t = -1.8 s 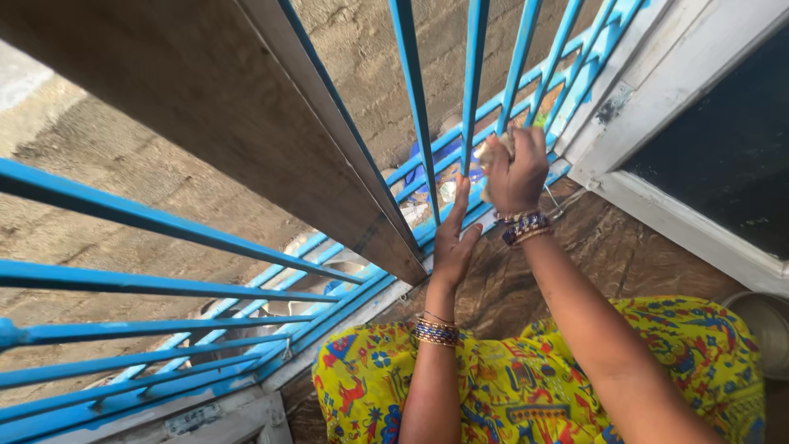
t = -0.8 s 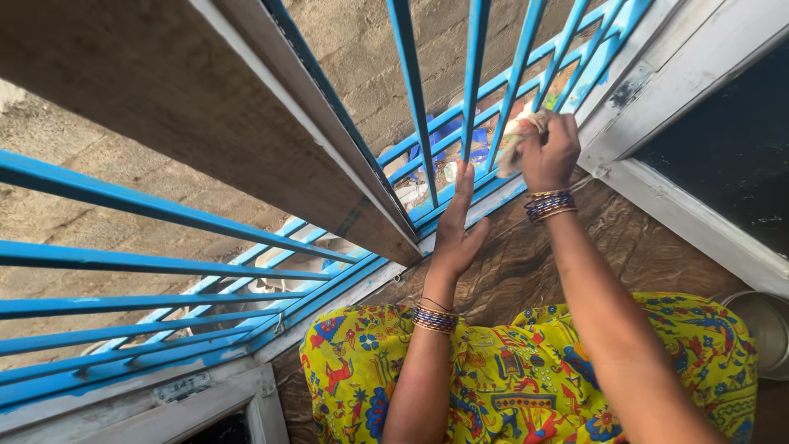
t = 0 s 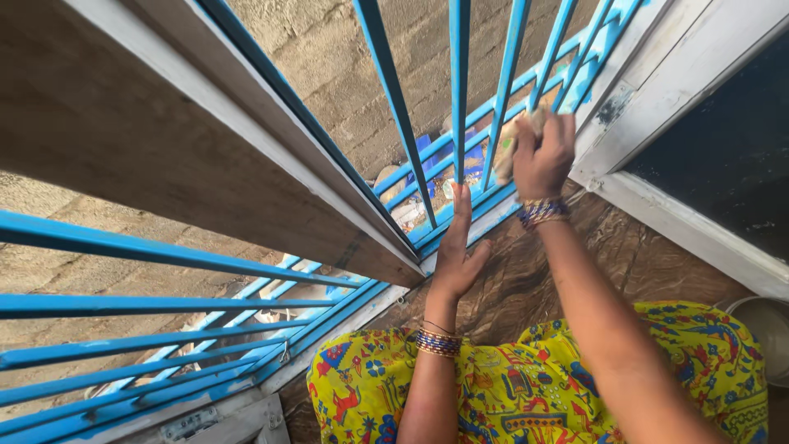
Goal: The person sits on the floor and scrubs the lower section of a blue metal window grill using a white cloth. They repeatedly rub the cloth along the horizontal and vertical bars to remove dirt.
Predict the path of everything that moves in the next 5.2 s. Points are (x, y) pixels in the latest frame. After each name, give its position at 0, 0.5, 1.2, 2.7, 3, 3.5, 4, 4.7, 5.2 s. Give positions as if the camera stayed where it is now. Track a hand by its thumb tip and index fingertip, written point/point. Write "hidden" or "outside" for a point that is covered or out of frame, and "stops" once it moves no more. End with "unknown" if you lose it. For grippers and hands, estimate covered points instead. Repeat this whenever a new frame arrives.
white cloth: (514, 139) (517, 131) (512, 153) (512, 149) (515, 159) (519, 141) (518, 143) (522, 141) (512, 162)
right hand: (521, 123)/(536, 119) (523, 128)/(532, 121) (518, 137)/(529, 135) (519, 125)/(532, 126) (508, 159)/(521, 158) (516, 132)/(528, 131) (516, 124)/(531, 123) (518, 122)/(535, 125) (515, 153)/(531, 147)

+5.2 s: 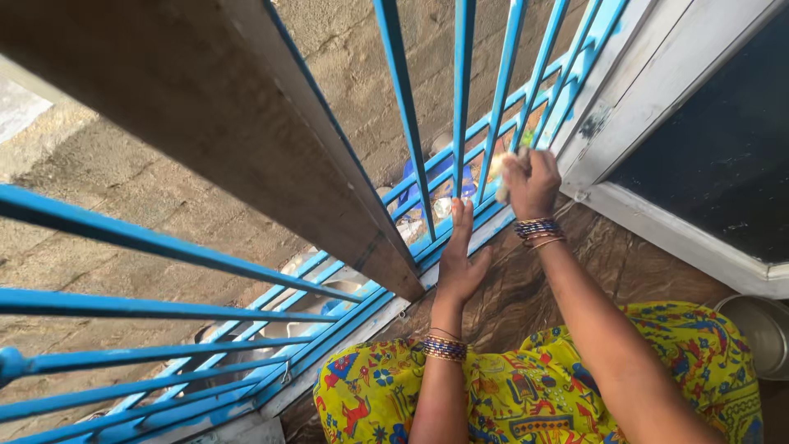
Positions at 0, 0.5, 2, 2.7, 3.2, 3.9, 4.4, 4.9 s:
white cloth: (507, 169) (509, 154) (513, 156) (509, 164) (520, 137) (508, 163) (498, 190) (552, 146)
left hand: (488, 250)/(466, 198) (489, 252)/(467, 198) (491, 255)/(469, 199) (491, 254)/(469, 199) (492, 253)/(471, 197) (490, 254)/(470, 197) (486, 255)/(466, 200) (498, 236)/(483, 189)
right hand: (509, 160)/(523, 154) (506, 153)/(515, 149) (509, 150)/(519, 151) (508, 162)/(516, 155) (513, 135)/(527, 132) (508, 157)/(517, 156) (508, 186)/(513, 183) (546, 148)/(566, 134)

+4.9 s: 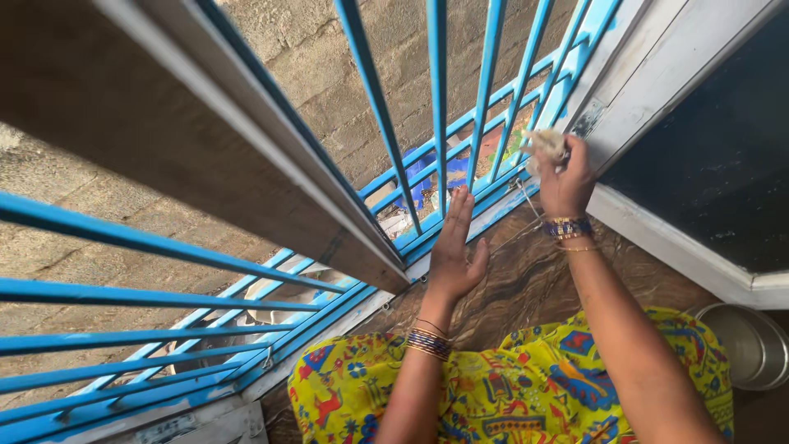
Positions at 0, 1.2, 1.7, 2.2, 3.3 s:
white cloth: (545, 147) (515, 152) (513, 152) (519, 138) (519, 150)
left hand: (483, 238)/(469, 190) (493, 213)/(471, 151) (496, 209)/(466, 149) stops
right hand: (539, 148)/(560, 135) (518, 144)/(525, 145) (516, 148)/(522, 148) (522, 119)/(532, 121) (521, 129)/(536, 127)

